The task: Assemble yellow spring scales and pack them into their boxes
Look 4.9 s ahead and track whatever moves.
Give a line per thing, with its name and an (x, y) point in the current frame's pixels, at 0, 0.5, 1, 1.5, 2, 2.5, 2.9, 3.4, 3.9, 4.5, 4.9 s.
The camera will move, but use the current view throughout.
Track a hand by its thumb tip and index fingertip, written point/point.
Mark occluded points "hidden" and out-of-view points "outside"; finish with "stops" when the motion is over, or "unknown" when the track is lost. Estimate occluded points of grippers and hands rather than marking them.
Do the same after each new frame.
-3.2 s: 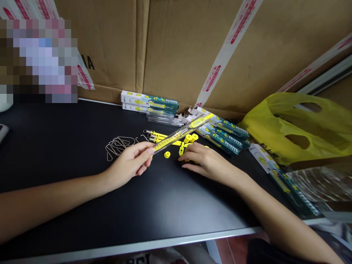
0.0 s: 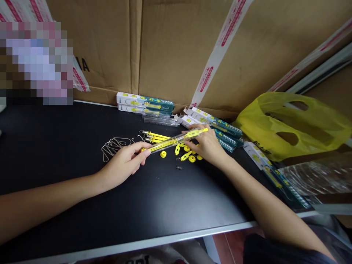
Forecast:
clear spring scale tube with yellow insert: (175, 140) (175, 140) (175, 140) (176, 141) (176, 142) (176, 144) (176, 146) (176, 145) (176, 145) (175, 145) (169, 133)
yellow sleeve end cap: hidden (213, 123) (212, 126) (210, 128) (208, 131) (207, 137) (208, 140) (206, 136) (204, 137) (202, 136) (196, 118)
right hand: (185, 142)/(183, 135) (215, 124)/(212, 122) (214, 127)/(212, 124) (213, 129)/(212, 126) (209, 132)/(210, 131) (209, 132)/(209, 144) (209, 131)/(210, 151) (208, 135)/(208, 139) (208, 134)/(209, 134) (207, 134)/(208, 134) (204, 147)/(203, 147)

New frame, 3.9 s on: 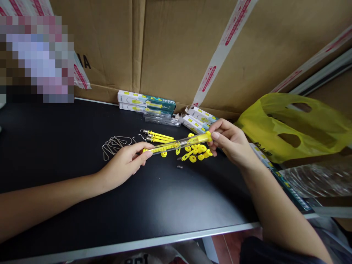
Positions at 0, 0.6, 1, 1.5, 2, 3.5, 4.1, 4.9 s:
clear spring scale tube with yellow insert: (177, 144) (176, 145) (171, 133) (171, 134) (176, 143) (178, 146) stops
yellow sleeve end cap: (206, 137) (204, 136) (198, 118) (198, 119) (205, 135) (207, 141) stops
yellow adjustment nut: hidden hidden hidden (207, 154) (226, 134) (216, 140) (217, 140) (214, 141)
left hand: (152, 153)/(156, 151) (153, 155)/(157, 151) (150, 147)/(151, 148) (150, 146)/(151, 148) (151, 152)/(155, 149) stops
right hand: (210, 134)/(211, 135) (210, 134)/(210, 134) (206, 147)/(205, 147) (205, 155)/(200, 156) (224, 139)/(226, 134) (218, 138)/(216, 146) (219, 135)/(213, 146) (214, 137)/(212, 145)

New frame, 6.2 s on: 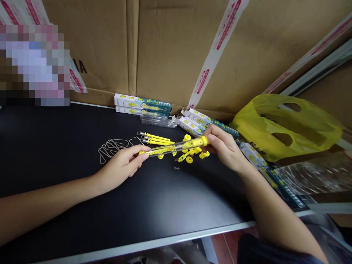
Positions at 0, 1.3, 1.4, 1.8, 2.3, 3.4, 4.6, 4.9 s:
clear spring scale tube with yellow insert: (173, 147) (173, 148) (173, 148) (173, 150) (173, 148) (175, 148) (174, 156) (171, 151)
yellow sleeve end cap: (201, 142) (200, 142) (200, 142) (202, 145) (201, 142) (204, 140) (201, 155) (197, 148)
yellow adjustment nut: (207, 140) (207, 140) (207, 140) (208, 144) (206, 141) (212, 139) (209, 155) (204, 148)
left hand: (148, 156)/(152, 152) (149, 155)/(152, 152) (148, 155)/(152, 152) (148, 156)/(152, 153) (148, 155)/(152, 152) (150, 157)/(153, 154) (148, 152)/(147, 166) (146, 149)/(146, 162)
right hand: (206, 135)/(206, 145) (207, 137)/(205, 141) (206, 136)/(205, 142) (207, 134)/(206, 152) (206, 136)/(205, 143) (197, 150)/(199, 138) (205, 142)/(199, 134) (202, 146)/(201, 141)

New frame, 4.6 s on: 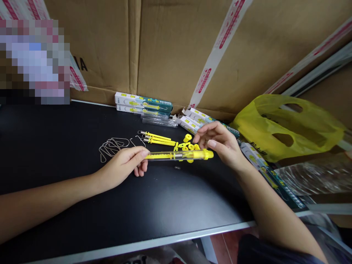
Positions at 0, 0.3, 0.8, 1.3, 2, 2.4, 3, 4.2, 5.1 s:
clear spring scale tube with yellow insert: (175, 155) (172, 150) (171, 146) (182, 139) (174, 142) (168, 141) (170, 142) stops
yellow sleeve end cap: (202, 155) (199, 147) (196, 141) (208, 132) (201, 136) (195, 137) (196, 139) (197, 140) (198, 142)
yellow adjustment nut: (211, 155) (206, 147) (204, 140) (217, 132) (209, 136) (203, 138) (205, 139) (206, 140) (207, 142)
left hand: (149, 151)/(148, 165) (147, 148)/(147, 161) (147, 148)/(147, 160) (146, 148)/(145, 149) (143, 147)/(138, 158) (141, 143)/(138, 152) (142, 145)/(140, 152) stops
right hand: (207, 142)/(201, 134) (204, 145)/(202, 140) (196, 148)/(199, 138) (208, 136)/(213, 129) (200, 141)/(204, 134) (195, 143)/(199, 137) (196, 145)/(202, 137) (196, 145)/(199, 137) (197, 148)/(203, 141)

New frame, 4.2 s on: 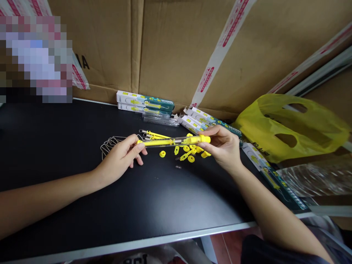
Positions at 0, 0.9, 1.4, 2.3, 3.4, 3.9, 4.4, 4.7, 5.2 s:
left hand: (144, 143)/(143, 151) (145, 144)/(143, 152) (144, 143)/(143, 151) (146, 144)/(142, 152) (140, 142)/(136, 155) stops

